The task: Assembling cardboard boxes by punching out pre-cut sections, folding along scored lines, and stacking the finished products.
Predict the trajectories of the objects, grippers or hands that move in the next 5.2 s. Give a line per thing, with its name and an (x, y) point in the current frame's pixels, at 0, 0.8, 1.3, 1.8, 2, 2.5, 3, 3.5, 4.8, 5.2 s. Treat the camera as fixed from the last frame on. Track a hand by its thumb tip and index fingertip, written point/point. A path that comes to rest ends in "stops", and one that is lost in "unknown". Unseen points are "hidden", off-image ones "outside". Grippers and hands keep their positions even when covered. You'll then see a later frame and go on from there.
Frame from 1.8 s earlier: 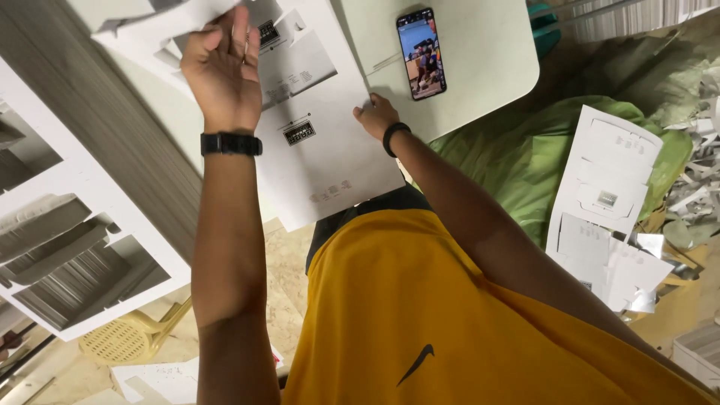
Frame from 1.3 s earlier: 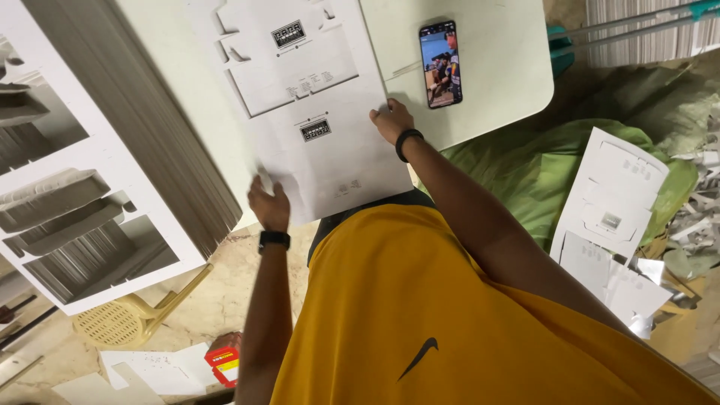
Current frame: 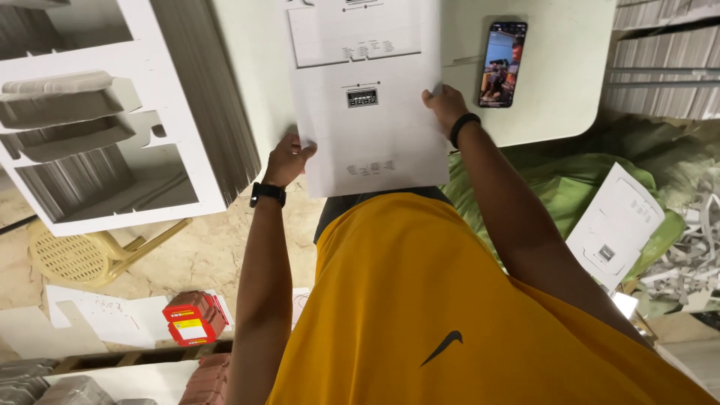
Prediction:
white die-cut cardboard sheets: (360, 73) (365, 76) (360, 69) (359, 67) (358, 67) (356, 67) (351, 67) (355, 82) (357, 94) (358, 94)
left hand: (318, 145)/(306, 143) (322, 149)/(304, 146) (322, 145)/(305, 144) (320, 146)/(300, 143) (319, 148)/(296, 136) (311, 158)/(300, 155) (316, 174)/(307, 186) (320, 183)/(317, 190) (307, 196)/(320, 180) (308, 195)/(325, 187)
right hand: (423, 92)/(430, 89) (426, 92)/(435, 90) (424, 93)/(440, 85) (329, 164)/(345, 171) (322, 160)/(339, 166) (322, 156)/(332, 163) (313, 155)/(327, 157) (318, 161)/(330, 167) (346, 176)/(361, 179) (348, 175)/(362, 178)

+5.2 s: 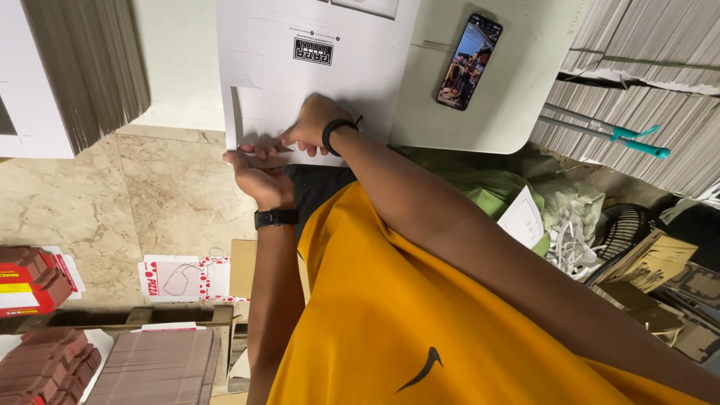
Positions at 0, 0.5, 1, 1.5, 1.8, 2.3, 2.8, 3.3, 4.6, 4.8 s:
white die-cut cardboard sheets: (316, 40) (314, 38) (317, 44) (319, 21) outside (315, 19) (306, 20) (306, 27) (321, 10) (312, 8)
left hand: (223, 156)/(248, 150) (230, 158)/(258, 157) (221, 146)/(230, 139) (240, 136)/(229, 145) (219, 122)/(188, 94) (344, 160)/(378, 85) (342, 159)/(373, 78) (335, 149)/(373, 76) (361, 134)/(361, 66) (349, 124)/(350, 49)
right hand: (284, 142)/(301, 150) (278, 138)/(299, 148) (285, 134)/(303, 145) (343, 111)/(341, 120) (385, 160)/(376, 165) (373, 151)/(352, 157) (368, 152)/(358, 161) (372, 154)/(362, 162) (368, 140)/(357, 165) (355, 140)/(343, 149)

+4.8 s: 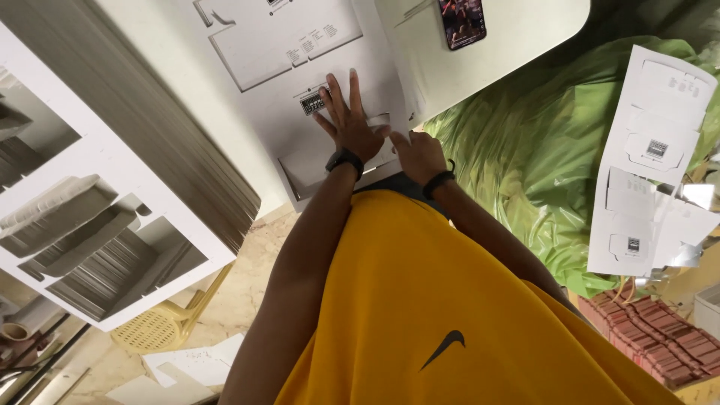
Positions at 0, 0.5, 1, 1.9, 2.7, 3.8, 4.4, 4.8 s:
left hand: (388, 128)/(350, 75) (315, 120)/(300, 105) (260, 121)/(248, 122) (296, 95)/(290, 66) (311, 92)/(303, 78) (290, 111)/(289, 78) (299, 105)/(291, 101) (288, 98)/(284, 89)
right hand: (394, 139)/(391, 152) (394, 147)/(414, 135) (396, 141)/(415, 111) (302, 85)/(307, 122) (307, 85)/(313, 117) (296, 100)/(309, 119) (310, 103)/(310, 119) (301, 96)/(306, 114)

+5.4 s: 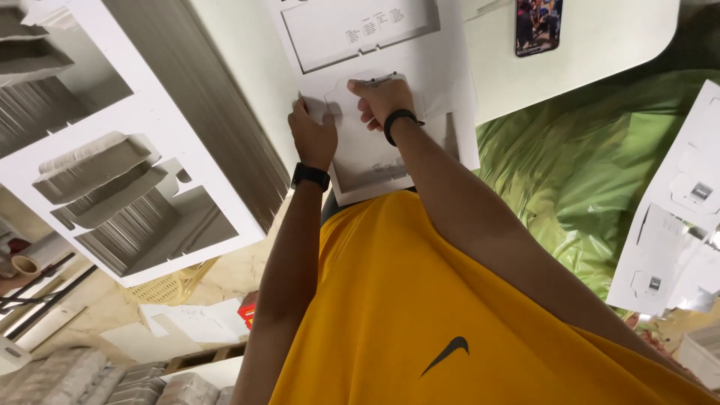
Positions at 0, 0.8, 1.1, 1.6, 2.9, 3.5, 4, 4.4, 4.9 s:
white die-cut cardboard sheets: (371, 62) (375, 64) (376, 61) (377, 63) (387, 56) (384, 62) (388, 64) (384, 63) (385, 58)
left hand: (324, 111)/(303, 99) (337, 123)/(330, 118) (324, 132)/(316, 127) (329, 132)/(318, 127) (353, 121)/(333, 114) (335, 119)/(323, 116) (433, 75)/(351, 60) stops
right hand: (350, 84)/(361, 109) (339, 99)/(347, 116) (335, 132)/(350, 150) (330, 131)/(346, 146) (468, 72)/(483, 65) (442, 74)/(470, 63) (454, 65)/(455, 68) (451, 62)/(470, 73) (445, 61)/(459, 71)

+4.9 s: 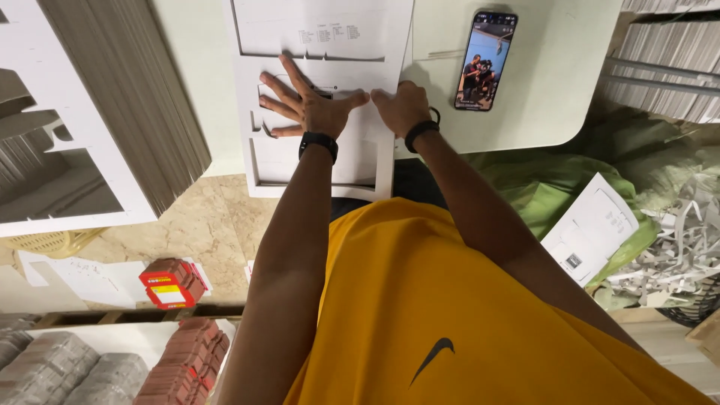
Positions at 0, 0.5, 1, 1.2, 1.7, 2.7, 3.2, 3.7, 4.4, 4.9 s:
white die-cut cardboard sheets: (319, 68) (323, 63) (319, 70) (311, 68) (303, 62) (316, 80) (321, 65) (316, 57) (315, 55) (309, 51)
left hand: (369, 97)/(279, 58) (371, 97)/(281, 55) (344, 91)/(302, 76) (334, 90)/(308, 78) (330, 83)/(308, 68) (351, 97)/(320, 76) (342, 85)/(317, 76) (361, 84)/(277, 69) (369, 96)/(278, 67) (382, 106)/(283, 66)
right hand: (375, 90)/(389, 103) (383, 90)/(406, 106) (292, 67)/(303, 44) (280, 67)/(295, 49) (285, 70)/(302, 67) (279, 85)/(297, 85) (394, 105)/(412, 87) (381, 94)/(409, 85) (388, 110)/(406, 84) (389, 108)/(403, 89)

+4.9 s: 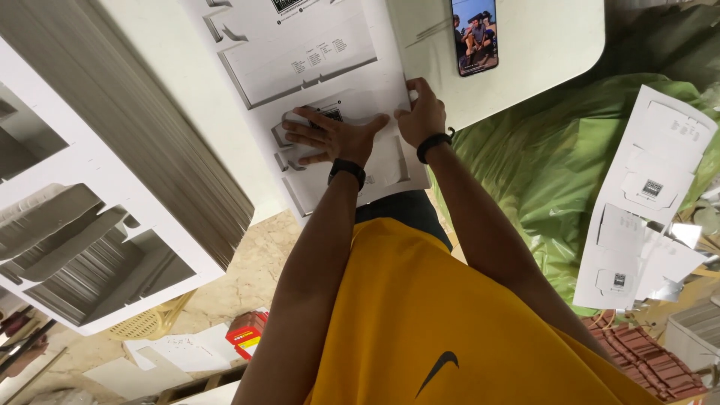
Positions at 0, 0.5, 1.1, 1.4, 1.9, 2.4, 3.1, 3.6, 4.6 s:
white die-cut cardboard sheets: (309, 88) (310, 80) (314, 85) (318, 87) (319, 87) (317, 94) (316, 85) (317, 88) (320, 126)
left hand: (391, 111)/(292, 110) (385, 109)/(290, 111) (378, 113)/(290, 108) (381, 114)/(293, 104) (379, 116)/(294, 104) (370, 97)/(295, 105) (366, 99)/(295, 104) (360, 115)/(292, 111) (273, 168)/(258, 135)
right hand: (398, 110)/(404, 88) (383, 128)/(387, 107) (376, 140)/(392, 146) (381, 129)/(397, 139) (396, 105)/(391, 127) (387, 118)/(398, 122) (390, 80)/(387, 103) (391, 91)/(387, 115) (400, 145)/(389, 156)

